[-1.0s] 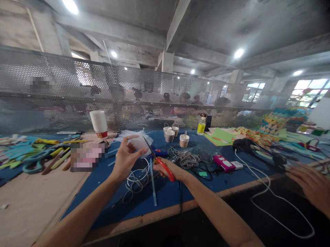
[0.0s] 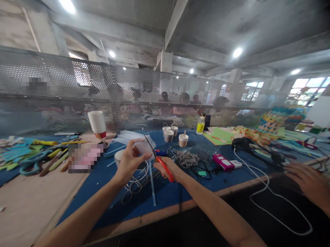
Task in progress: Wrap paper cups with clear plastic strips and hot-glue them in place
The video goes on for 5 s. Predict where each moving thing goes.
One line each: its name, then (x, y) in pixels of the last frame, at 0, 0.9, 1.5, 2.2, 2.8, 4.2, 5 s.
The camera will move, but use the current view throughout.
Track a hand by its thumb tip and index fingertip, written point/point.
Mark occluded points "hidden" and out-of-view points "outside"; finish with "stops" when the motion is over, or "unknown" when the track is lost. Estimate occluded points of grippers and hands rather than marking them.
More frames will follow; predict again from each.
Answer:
red and yellow scissors: (159, 161) (159, 161) (158, 188) (169, 200) (170, 151) (165, 140) (165, 141)
translucent white plastic strip: (144, 145) (144, 146) (139, 169) (152, 176) (152, 165) (146, 149) (144, 147)
left hand: (152, 155)/(144, 141) (152, 155)/(144, 140) (148, 179)/(141, 160) (163, 189)/(156, 168) (160, 177)/(157, 156) (147, 157)/(144, 156) (139, 150)/(137, 151)
right hand: (154, 165)/(158, 168) (156, 165)/(160, 168) (153, 192)/(158, 199) (163, 204)/(168, 212) (157, 153)/(161, 157) (152, 143)/(160, 142) (153, 144)/(160, 143)

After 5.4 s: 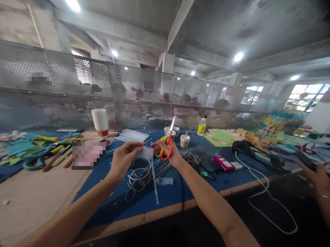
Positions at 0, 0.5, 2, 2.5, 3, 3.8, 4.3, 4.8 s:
red and yellow scissors: (168, 141) (157, 146) (164, 144) (162, 145) stops
translucent white plastic strip: (146, 152) (145, 150) (146, 153) (147, 158) (147, 160) (146, 161) (146, 162) (147, 164)
left hand: (143, 148)/(142, 145) (142, 147)/(140, 142) (149, 151)/(147, 152) (151, 153)/(151, 155) (153, 156)/(154, 158) (148, 151)/(147, 155) (150, 151)/(148, 153) (152, 152)/(150, 146)
right hand: (158, 141)/(159, 144) (148, 151)/(157, 148) (151, 149)/(159, 146) (150, 151)/(157, 148) (150, 152)/(157, 149) (150, 153)/(157, 149) (149, 153)/(158, 149) (148, 154)/(156, 151)

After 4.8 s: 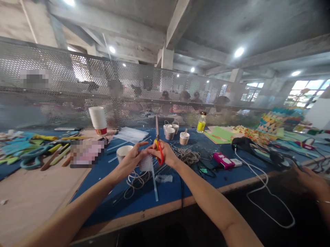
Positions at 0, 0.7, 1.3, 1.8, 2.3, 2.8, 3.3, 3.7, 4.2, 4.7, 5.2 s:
translucent white plastic strip: (146, 162) (148, 157) (144, 150) (140, 151) (141, 152) (140, 152) (145, 149) (155, 143) (148, 154) (157, 149) (154, 157)
left hand: (150, 150)/(149, 144) (149, 149)/(148, 145) (146, 148)/(143, 150) (141, 144)/(137, 152) (142, 146)/(139, 152) (142, 146)/(138, 153) (148, 151)/(146, 152) (149, 152)/(144, 155) (148, 150)/(144, 157) (150, 153)/(144, 153) (149, 152)/(143, 151)
right hand: (147, 152)/(155, 148) (150, 147)/(158, 145) (157, 143)/(161, 144) (159, 141)/(161, 139) (157, 140)/(160, 137) (151, 136)/(151, 135) (149, 140)/(148, 142) (168, 129)/(167, 134) (146, 155)/(144, 150) (167, 130)/(159, 146) (150, 152)/(151, 151)

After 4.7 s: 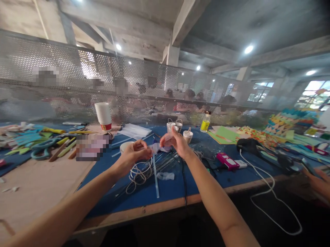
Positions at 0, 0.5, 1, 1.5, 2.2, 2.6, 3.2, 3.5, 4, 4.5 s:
translucent white plastic strip: (159, 146) (156, 154) (153, 151) (147, 149) (146, 153) (143, 157) stops
short paper cup: (126, 148) (126, 148) (126, 148) (126, 148) (132, 150) (140, 149) (141, 154) stops
left hand: (152, 150)/(147, 149) (151, 149)/(146, 148) (144, 146)/(141, 151) (141, 147)/(141, 150) (134, 151)/(133, 151) (139, 155)/(140, 155) stops
right hand: (170, 128)/(162, 143) (152, 149)/(154, 148) (149, 147)/(148, 148) (146, 149)/(147, 149) (146, 149)/(147, 151) (143, 153)/(143, 154) stops

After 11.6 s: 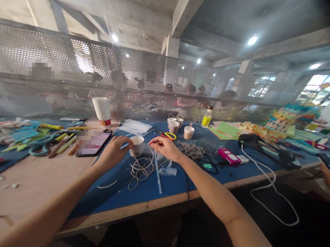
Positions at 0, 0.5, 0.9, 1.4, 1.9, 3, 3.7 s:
translucent white plastic strip: (156, 154) (155, 152) (151, 148) (154, 143) (183, 143) (185, 130) (155, 154)
narrow translucent offcut: (168, 172) (168, 172) (168, 172) (171, 168) (186, 162) hidden (175, 181)
left hand: (132, 145)/(133, 145) (134, 144)/(136, 140) (142, 142)/(146, 135) (140, 140)/(139, 139) unknown
right hand: (150, 145)/(149, 145) (152, 145)/(149, 144) (151, 146)/(148, 142) (156, 141)/(153, 138) (180, 127)/(176, 128) (185, 119)/(185, 120) (155, 142)/(153, 142)

